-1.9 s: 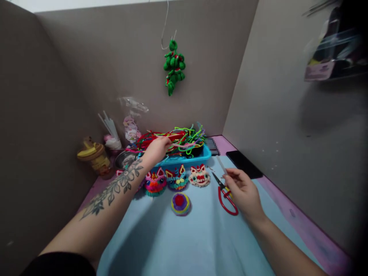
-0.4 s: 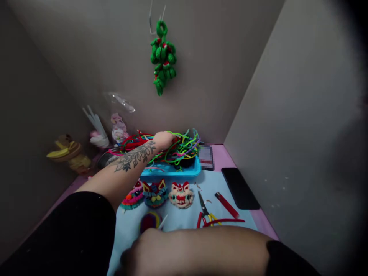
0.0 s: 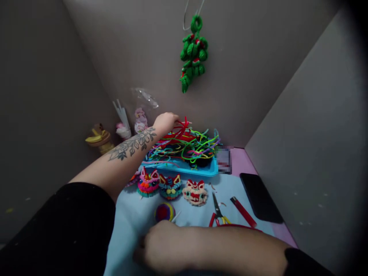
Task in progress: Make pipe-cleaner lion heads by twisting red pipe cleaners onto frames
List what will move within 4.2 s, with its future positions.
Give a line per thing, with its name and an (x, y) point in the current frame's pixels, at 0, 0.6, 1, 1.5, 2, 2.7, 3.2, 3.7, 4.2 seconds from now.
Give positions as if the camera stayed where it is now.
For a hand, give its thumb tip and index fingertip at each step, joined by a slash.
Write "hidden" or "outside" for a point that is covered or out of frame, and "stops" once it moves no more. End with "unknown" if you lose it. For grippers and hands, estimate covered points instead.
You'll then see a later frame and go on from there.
red pipe cleaner: (184, 126) (172, 119) (180, 134) (180, 136) (192, 127) (221, 119) (139, 230) outside outside
thin translucent white stick: (175, 219) (127, 243) (166, 153) (181, 142) (190, 132) (251, 105) (201, 194) outside outside
left hand: (178, 123)/(178, 123) (169, 119)/(170, 118) (174, 134)/(177, 135) (173, 138)/(174, 138) (174, 144)/(174, 144) (178, 144)/(181, 142) (124, 192)/(127, 192) outside outside
right hand: (149, 263)/(146, 262) (146, 252)/(143, 240) (179, 156)/(172, 146) (190, 145)/(185, 138) (199, 135)/(196, 130) (243, 116)/(239, 102) (152, 254)/(130, 239) outside outside

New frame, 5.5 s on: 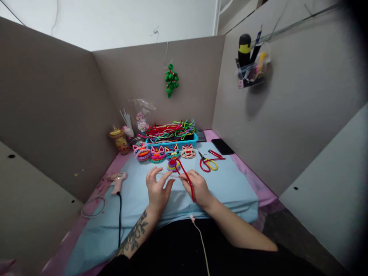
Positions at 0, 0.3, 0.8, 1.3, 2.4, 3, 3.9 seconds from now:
red pipe cleaner: (186, 175) (184, 176) (190, 168) (190, 168) (173, 163) (176, 169) (179, 165)
thin translucent white stick: (174, 177) (176, 178) (173, 168) (175, 175) (165, 159) (170, 168) (168, 165)
left hand: (171, 180)/(171, 175) (158, 171)/(160, 169) (177, 177)/(180, 172) (181, 179)/(182, 183) (174, 166)/(175, 169) (175, 170)/(177, 172) (174, 170)/(176, 172)
right hand: (183, 179)/(178, 177) (183, 180)/(178, 179) (182, 177)/(181, 175) (185, 177)/(179, 175) (179, 165)/(175, 164) (181, 170)/(175, 169) (179, 170)/(175, 168)

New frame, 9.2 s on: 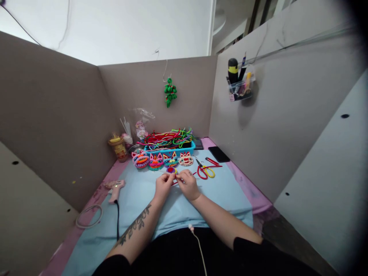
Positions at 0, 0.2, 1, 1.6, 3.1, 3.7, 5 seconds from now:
red pipe cleaner: (178, 181) (177, 177) (178, 170) (177, 170) (177, 175) stops
left hand: (174, 174)/(174, 181) (174, 174)/(175, 179) (173, 177)/(176, 177) (175, 176)/(176, 179) (174, 176)/(176, 176) (174, 176)/(176, 173) (174, 175)/(174, 179)

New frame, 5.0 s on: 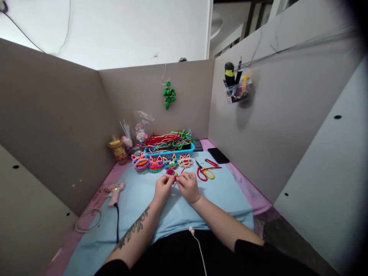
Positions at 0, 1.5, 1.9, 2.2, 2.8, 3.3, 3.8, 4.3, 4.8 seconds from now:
right hand: (177, 178)/(177, 182) (181, 175)/(180, 176) (181, 176)/(179, 176) (180, 176)/(179, 177) (180, 177)/(179, 177) (181, 177)/(180, 178) (181, 177)/(181, 181) (180, 177)/(179, 181) (180, 178)/(178, 173)

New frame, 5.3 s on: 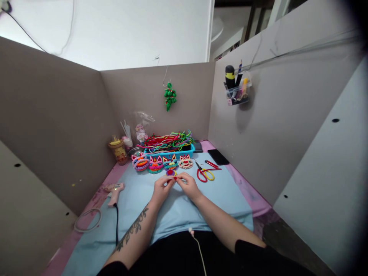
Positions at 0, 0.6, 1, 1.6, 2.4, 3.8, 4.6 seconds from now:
right hand: (177, 179)/(175, 179) (183, 174)/(181, 176) (182, 175)/(181, 176) (182, 176)/(181, 176) (178, 178)/(177, 178) stops

